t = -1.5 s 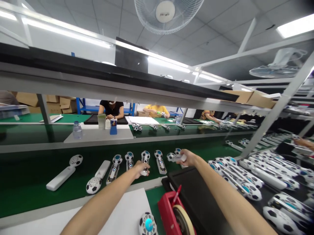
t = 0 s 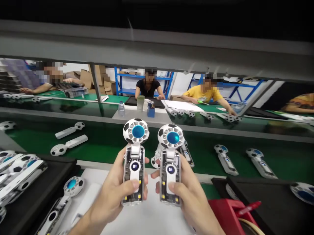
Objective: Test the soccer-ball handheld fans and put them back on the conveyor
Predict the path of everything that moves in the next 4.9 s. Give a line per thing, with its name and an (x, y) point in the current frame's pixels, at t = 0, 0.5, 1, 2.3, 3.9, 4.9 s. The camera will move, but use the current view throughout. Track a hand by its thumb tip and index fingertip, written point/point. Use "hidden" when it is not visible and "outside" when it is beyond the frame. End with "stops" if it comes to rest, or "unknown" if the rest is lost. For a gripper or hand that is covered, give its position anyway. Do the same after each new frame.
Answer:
soccer-ball handheld fan: (134, 163) (138, 162) (137, 162) (118, 150) (161, 155) (161, 155)
soccer-ball handheld fan: (170, 165) (172, 162) (171, 162) hidden hidden (190, 153)
soccer-ball handheld fan: hidden hidden hidden hidden (200, 151) (171, 160)
left hand: (141, 177)/(138, 152) (143, 179)/(144, 156) (142, 175)/(143, 156) (126, 141)/(125, 142) unknown

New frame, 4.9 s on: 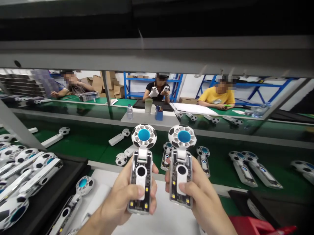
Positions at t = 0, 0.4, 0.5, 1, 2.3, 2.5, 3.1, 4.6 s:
soccer-ball handheld fan: (142, 170) (140, 166) (140, 167) (139, 166) (117, 182) (120, 177) (127, 167) (132, 166)
soccer-ball handheld fan: (182, 167) (179, 166) (178, 166) (183, 166) hidden hidden (155, 157) (155, 157)
left hand: (147, 188)/(153, 169) (142, 191)/(153, 167) (140, 192)/(151, 166) (136, 174)/(152, 167) (127, 167)/(143, 168) (132, 163)/(138, 162) (137, 165)/(138, 158) (141, 169)/(138, 151)
right hand: (178, 180)/(175, 157) (176, 179)/(172, 154) (175, 179)/(174, 153) (181, 172)/(177, 154) unknown

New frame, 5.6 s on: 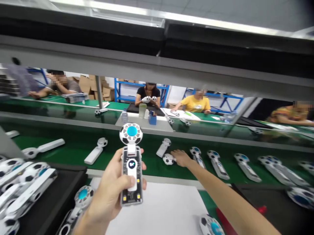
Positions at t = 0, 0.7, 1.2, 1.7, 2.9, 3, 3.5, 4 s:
soccer-ball handheld fan: (132, 164) (79, 211) (37, 211) (40, 210) stops
soccer-ball handheld fan: (172, 159) (171, 162) (171, 167) (158, 181) (147, 222) (154, 200) (160, 172) (158, 170)
soccer-ball handheld fan: (163, 147) (163, 147) (171, 168) hidden (256, 189) (255, 189) (219, 178) (194, 173)
left hand: (138, 175)/(137, 150) (86, 220)/(86, 191) (80, 202)/(84, 180) (163, 182)/(156, 170) (141, 225)/(143, 218) (144, 206)/(152, 205) (168, 189)/(160, 171) (168, 187)/(150, 158)

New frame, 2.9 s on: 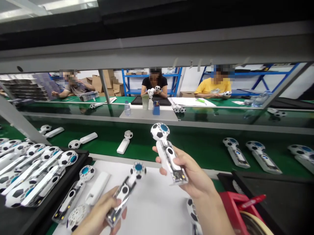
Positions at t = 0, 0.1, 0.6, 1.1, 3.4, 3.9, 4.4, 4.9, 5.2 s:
soccer-ball handheld fan: (126, 193) (127, 174) (129, 151) (134, 151) (126, 160) (116, 158) (103, 156) (130, 157) (135, 156)
soccer-ball handheld fan: (169, 154) (167, 154) (154, 149) (147, 148) hidden (173, 143) (163, 151) stops
left hand: (121, 194)/(127, 191) (120, 178)/(129, 180) (132, 164)/(132, 150) (134, 163)/(130, 141) (108, 151)/(117, 150) unknown
right hand: (172, 159)/(160, 145) (177, 158)/(162, 143) (161, 161)/(166, 138) (156, 162)/(164, 139) unknown

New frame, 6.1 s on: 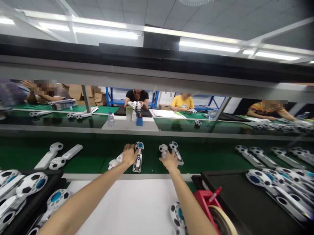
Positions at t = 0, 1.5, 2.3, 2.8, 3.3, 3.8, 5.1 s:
soccer-ball handheld fan: (138, 157) (190, 154) stops
soccer-ball handheld fan: (117, 162) (121, 157) (101, 150) (102, 149) (103, 152) (110, 151) (108, 158)
soccer-ball handheld fan: (164, 154) (158, 164) (103, 173) (108, 170) (109, 172) (122, 169) (140, 161)
left hand: (138, 150)/(136, 146) (127, 162)/(127, 152) (111, 154)/(112, 155) (113, 156)/(114, 158) (113, 152)/(117, 158) (110, 149)/(114, 144) (95, 170)/(99, 149)
right hand: (162, 155)/(166, 151) (159, 184)/(152, 148) (101, 199)/(102, 176) (108, 198)/(106, 179) (108, 198)/(107, 172) (130, 176)/(123, 170) (140, 171)/(137, 159)

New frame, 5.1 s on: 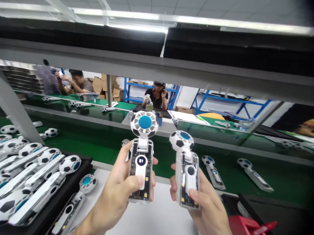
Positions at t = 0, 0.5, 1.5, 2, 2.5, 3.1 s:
soccer-ball handheld fan: (142, 157) (129, 157) (120, 202) (131, 164) (133, 155) (135, 150)
soccer-ball handheld fan: (186, 170) (177, 187) (216, 199) (193, 180) (183, 171) (294, 195)
left hand: (147, 171)/(142, 147) (136, 189)/(132, 142) outside/(121, 172) unknown
right hand: (188, 182)/(176, 165) (179, 174)/(174, 168) (182, 173)/(186, 160) unknown

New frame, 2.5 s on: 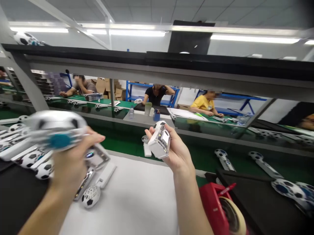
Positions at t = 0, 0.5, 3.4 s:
soccer-ball handheld fan: (159, 140) (210, 142) outside
soccer-ball handheld fan: (147, 146) (147, 146) (165, 141)
soccer-ball handheld fan: hidden (180, 147) (152, 153)
right hand: (164, 126)/(162, 126) (210, 128)/(210, 129) (152, 143)/(147, 146)

